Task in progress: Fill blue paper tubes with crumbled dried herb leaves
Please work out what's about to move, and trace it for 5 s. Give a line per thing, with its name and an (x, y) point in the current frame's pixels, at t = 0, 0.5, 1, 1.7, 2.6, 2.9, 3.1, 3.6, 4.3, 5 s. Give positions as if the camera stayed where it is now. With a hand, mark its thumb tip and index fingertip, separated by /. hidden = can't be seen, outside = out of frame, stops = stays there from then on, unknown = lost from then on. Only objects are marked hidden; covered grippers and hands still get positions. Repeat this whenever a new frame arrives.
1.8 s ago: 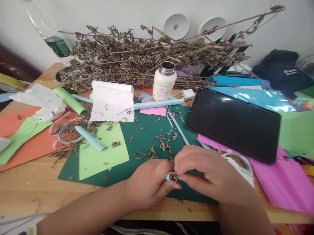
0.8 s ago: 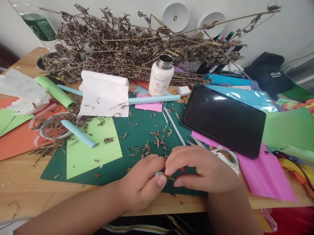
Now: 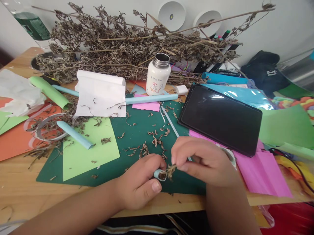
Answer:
short light blue paper tube: (160, 175) (143, 170) (147, 184) (156, 177) (155, 174) (153, 178) hidden hidden hidden (126, 167)
left hand: (163, 186)/(164, 179) (151, 180)/(149, 178) (158, 188)/(147, 195) (161, 216)/(165, 182) (154, 177)/(156, 186) (150, 180)/(157, 186) (156, 171)/(153, 186) (159, 182)/(163, 189) (163, 186)/(160, 195) (120, 152)/(136, 161)
right hand: (179, 161)/(180, 167) (173, 131)/(168, 129) (173, 132)/(172, 137) (164, 181)/(164, 185) (163, 178)/(159, 187) (153, 184)/(161, 189) (153, 182)/(159, 188) (156, 183)/(163, 185) (178, 179)/(179, 169) (168, 143)/(162, 140)

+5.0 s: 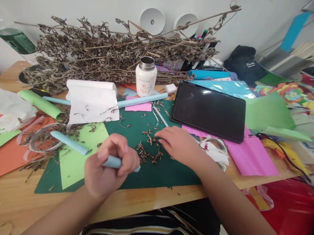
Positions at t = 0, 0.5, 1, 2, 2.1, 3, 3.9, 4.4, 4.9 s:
short light blue paper tube: (118, 163) (117, 149) (135, 174) hidden hidden (152, 178) (148, 183) (146, 186) (153, 185)
left hand: (111, 150)/(127, 157) (105, 127)/(112, 135) (132, 164)/(142, 172) (150, 172)/(155, 180) (149, 170)/(154, 179) (150, 180)/(155, 187) (158, 185)/(156, 194) (158, 190)/(157, 193) (154, 195)/(158, 190)
right hand: (162, 140)/(156, 138) (143, 162)/(141, 152) (156, 139)/(153, 138) (155, 134)/(156, 137) (158, 136)/(158, 138) (152, 183)/(154, 187) (156, 190)/(157, 187) (155, 186)/(157, 187) (160, 186)/(148, 173)

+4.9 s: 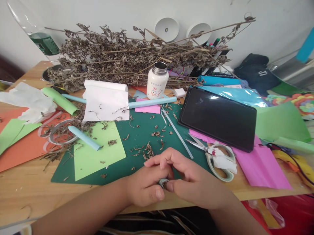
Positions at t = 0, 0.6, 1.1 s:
left hand: (167, 192)/(168, 189) (177, 199)/(191, 195) (175, 196)/(169, 191)
right hand: (170, 184)/(159, 171) (168, 190)/(159, 184) (179, 200)/(167, 188)

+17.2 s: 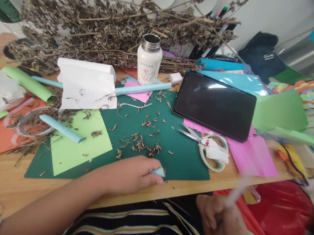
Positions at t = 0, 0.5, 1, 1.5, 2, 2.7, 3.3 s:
short light blue paper tube: (158, 172) (151, 203) (146, 187) (156, 186) (149, 184) (157, 180) (157, 180)
translucent glue stick: (239, 189) (212, 156) (166, 137) (165, 133) hidden (245, 196) (238, 224)
left hand: (162, 178)/(154, 182) (169, 226)/(145, 207) (159, 194)/(147, 196) (166, 198)/(159, 194) (164, 187)/(155, 188) (166, 181)/(157, 186) (166, 184)/(166, 189)
right hand: (215, 210)/(202, 221) (223, 186)/(214, 183) (182, 159)/(188, 162) (182, 151)/(183, 155) (185, 194)/(190, 223) (177, 187)/(176, 198) (150, 188)/(158, 199)

